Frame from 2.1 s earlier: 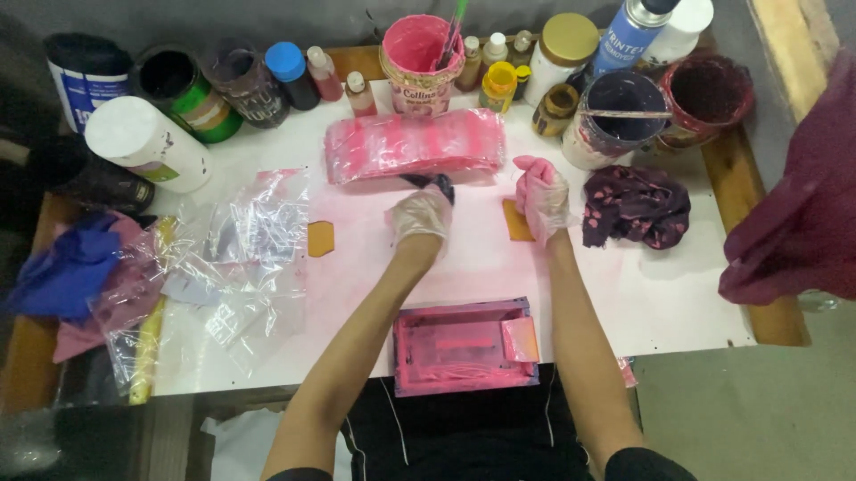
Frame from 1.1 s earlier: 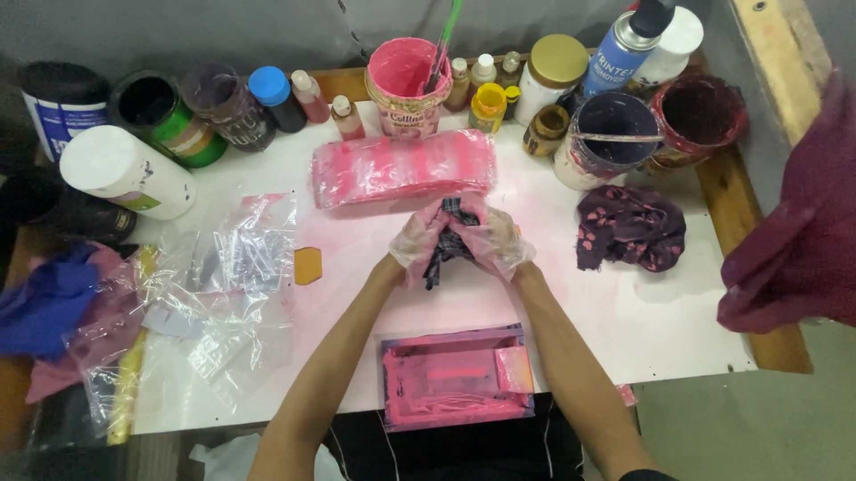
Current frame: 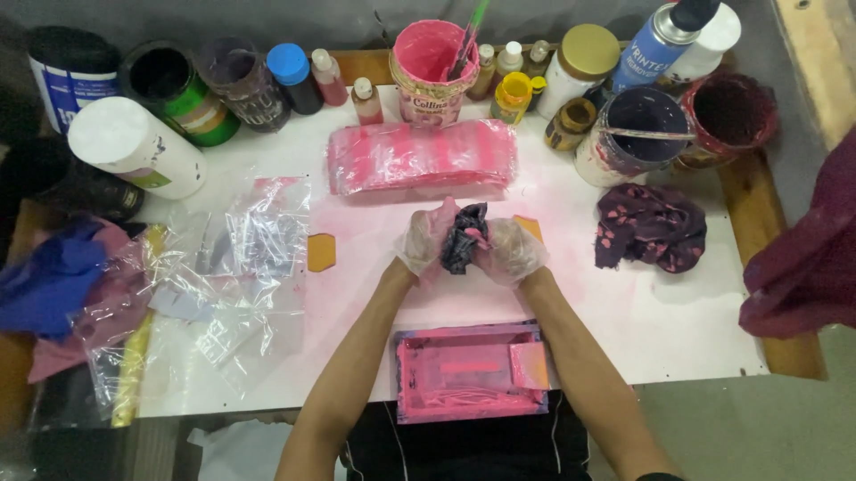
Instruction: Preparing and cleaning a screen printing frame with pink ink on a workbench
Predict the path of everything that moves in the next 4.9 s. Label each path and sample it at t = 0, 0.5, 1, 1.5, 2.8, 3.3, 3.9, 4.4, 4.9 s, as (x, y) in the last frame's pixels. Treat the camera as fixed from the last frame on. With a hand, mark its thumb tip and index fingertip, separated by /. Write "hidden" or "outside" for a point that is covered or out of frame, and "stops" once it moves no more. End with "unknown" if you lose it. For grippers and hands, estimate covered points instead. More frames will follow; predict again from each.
dark checked rag: (464, 237) (457, 211) (469, 218) (380, 230) (402, 288) (518, 222) (522, 231) (432, 261) (510, 249)
left hand: (461, 200)/(463, 215) (477, 204)/(465, 171) (474, 214)/(466, 210) (381, 219)/(369, 212) (277, 266)/(339, 244) (306, 243)/(360, 244) (526, 269)/(519, 191) (432, 261)/(426, 251) (496, 248)/(494, 227)
right hand: (447, 246)/(471, 184) (442, 224)/(457, 193) (449, 237)/(460, 203) (378, 242)/(376, 206) (397, 300)/(389, 278) (511, 222)/(519, 211) (526, 220)/(525, 204) (541, 201)/(531, 233) (553, 199)/(537, 240)

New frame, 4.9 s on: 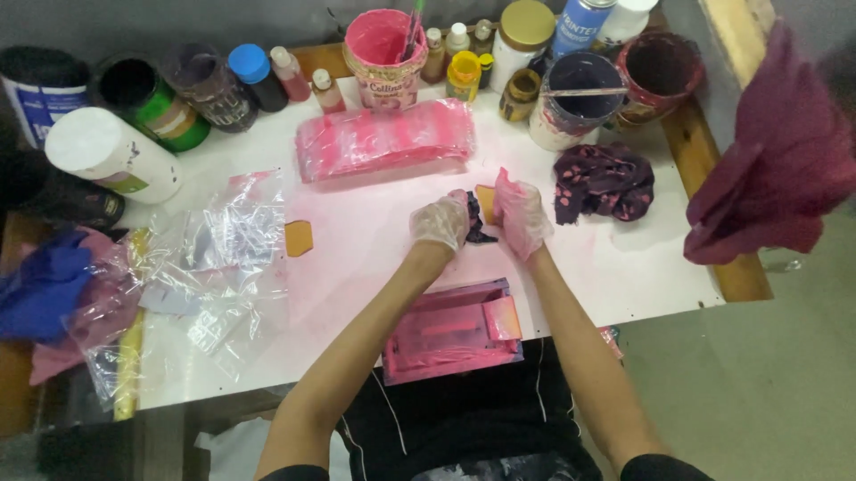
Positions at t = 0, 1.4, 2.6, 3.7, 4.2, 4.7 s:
dark checked rag: (475, 220) (631, 220) stops
clear plastic bag: hidden hidden (231, 244) (414, 223) (407, 235) (406, 236)
left hand: (459, 219)/(456, 201) (447, 158)/(447, 172) (144, 296)/(173, 287) (359, 238)/(366, 205) (348, 245)/(349, 218) (341, 227)/(339, 216)
right hand: (505, 167)/(495, 206) (446, 152)/(439, 146) (249, 185)/(264, 192) (470, 214)/(483, 189) (474, 220)/(456, 192) (476, 216)/(470, 198)

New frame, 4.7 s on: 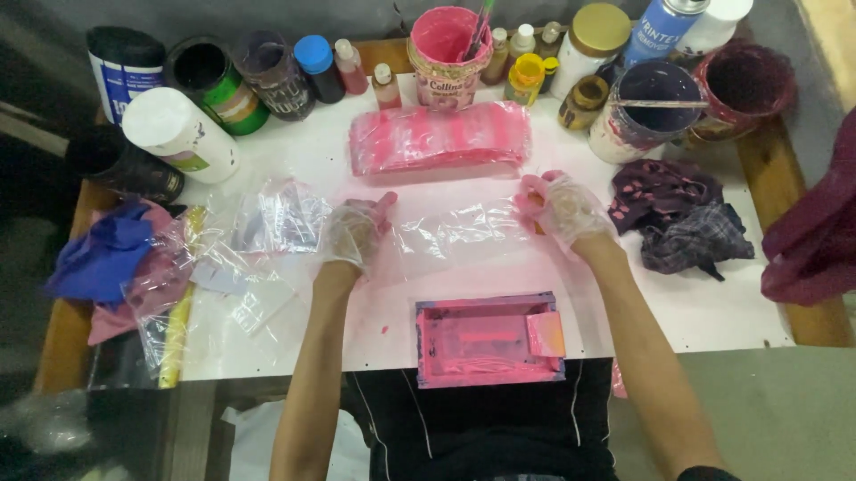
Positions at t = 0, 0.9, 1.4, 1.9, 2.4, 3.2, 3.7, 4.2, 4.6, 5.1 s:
left hand: (390, 217)/(388, 206) (390, 223)/(398, 215) (381, 219)/(373, 202) (371, 215)/(364, 196) (363, 213)/(349, 200) (375, 216)/(370, 205) (376, 215)/(367, 200) (366, 208)/(359, 209) (435, 228)/(435, 232) (486, 314)/(474, 308)
right hand: (529, 220)/(524, 200) (512, 204)/(516, 204) (523, 201)/(521, 197) (525, 206)/(526, 193) (547, 198)/(549, 185) (531, 214)/(521, 194) (527, 194)/(525, 194) (534, 197)/(535, 193) (560, 173)/(551, 154) (529, 211)/(527, 214)

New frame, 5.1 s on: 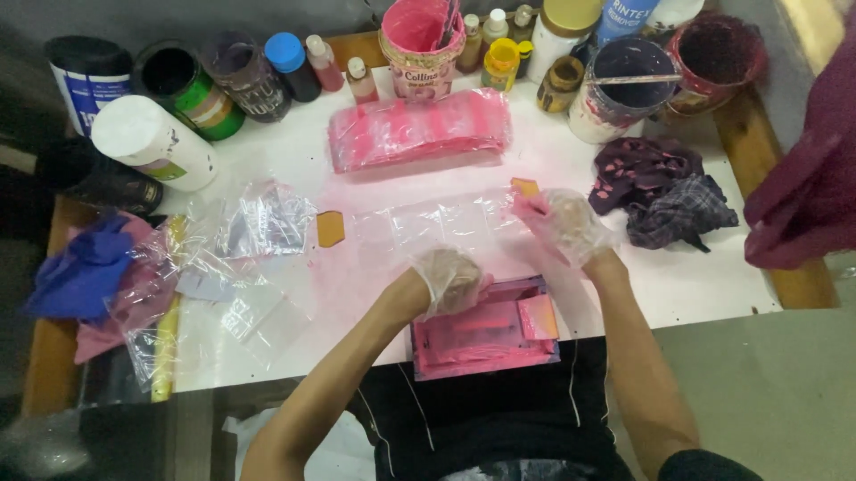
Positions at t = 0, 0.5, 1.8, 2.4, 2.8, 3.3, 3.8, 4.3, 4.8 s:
pink-inked screen printing frame: (483, 329) (488, 295) (394, 232) (387, 231) (385, 230) (386, 233) (390, 232) (392, 234) (386, 229)
small pink-stained squeegee: (536, 318) (537, 260) (490, 165) (486, 169) (397, 193) (386, 202) (399, 258) (375, 190) (391, 253)
left hand: (476, 303)/(465, 299) (456, 273)/(453, 269) (365, 231)/(361, 235) (359, 232)/(355, 238) (353, 227)/(339, 214) (358, 230)/(349, 221) stops
right hand: (511, 197)/(510, 200) (534, 242)/(537, 252) (503, 155)/(502, 171) (501, 159)/(498, 166) (395, 188)/(399, 188) (386, 201)/(387, 197) (396, 247)/(394, 236) (351, 218)/(351, 214) (364, 259)/(370, 255)

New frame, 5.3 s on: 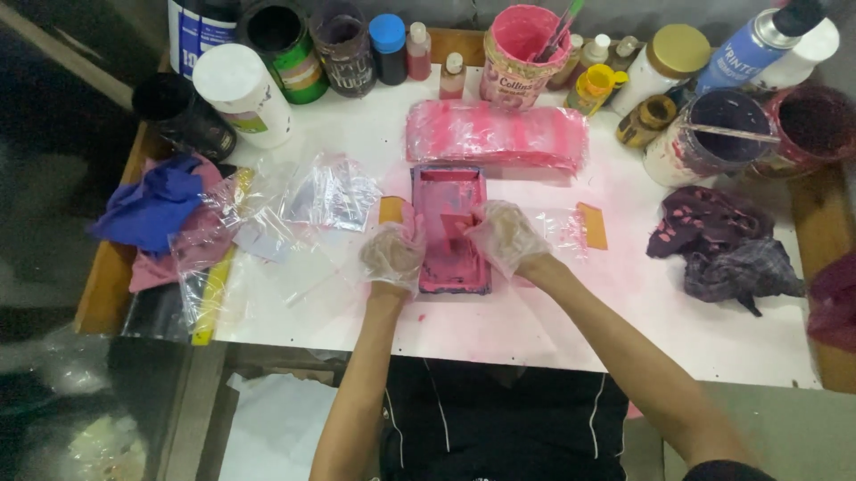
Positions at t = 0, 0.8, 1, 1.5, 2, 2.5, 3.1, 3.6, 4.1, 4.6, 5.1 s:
pink-inked screen printing frame: (449, 228) (452, 232) (451, 231) (453, 230) (451, 231) (452, 231) (452, 233) (453, 230) (446, 232) (358, 224) (474, 226)
small pink-stained squeegee: (473, 230) (440, 212) (440, 245) (464, 198) (446, 213) (447, 249) (446, 220) (500, 201) (515, 187) (521, 188) (566, 178)
left hand: (426, 225)/(415, 209) (427, 222)/(413, 207) (427, 224)/(414, 208) (424, 225)/(412, 213) (429, 225)/(416, 214) (426, 223)/(413, 217) (428, 224)/(417, 216) (430, 224)/(417, 211) (429, 228)/(411, 215) (327, 226)/(311, 222) (450, 224)/(437, 210)
right hand: (456, 233)/(463, 234) (434, 205)/(435, 213) (438, 233)/(445, 238) (455, 212)/(472, 206) (449, 218)/(457, 212) (462, 226)/(467, 219) (462, 187)/(466, 180) (512, 188)/(513, 179) (529, 167)/(530, 159) (542, 170)/(544, 165) (581, 171)/(582, 169)

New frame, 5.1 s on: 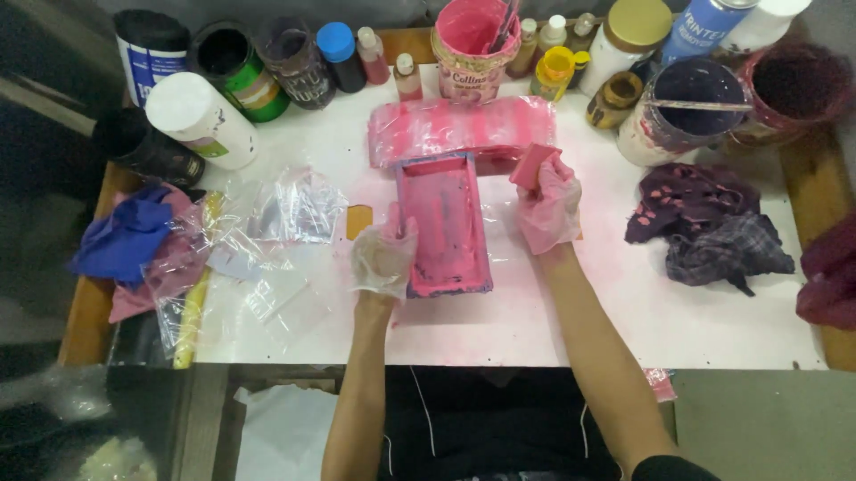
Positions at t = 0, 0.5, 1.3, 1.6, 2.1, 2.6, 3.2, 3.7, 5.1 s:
pink-inked screen printing frame: (443, 224) (454, 231) (455, 234) (453, 233) (453, 233) (457, 232) (456, 236) (456, 239) (452, 231)
small pink-stained squeegee: (532, 166) (534, 164) (532, 165) (529, 167) (509, 173) (504, 176) (502, 177) stops
left hand: (413, 226)/(401, 212) (429, 229)/(411, 213) (415, 225)/(401, 213) (402, 229)/(376, 209) (393, 207)/(388, 193) (414, 182)/(414, 166) (418, 189)/(414, 171) (393, 238)/(393, 228) (405, 171)/(417, 163)
right hand: (546, 157)/(549, 155) (548, 153)/(551, 153) (546, 154)/(551, 152) (543, 156)/(549, 154) (517, 157)/(523, 155) (507, 168)/(506, 170) (502, 168)/(502, 174) (498, 167)/(498, 175) (491, 170)/(495, 183)

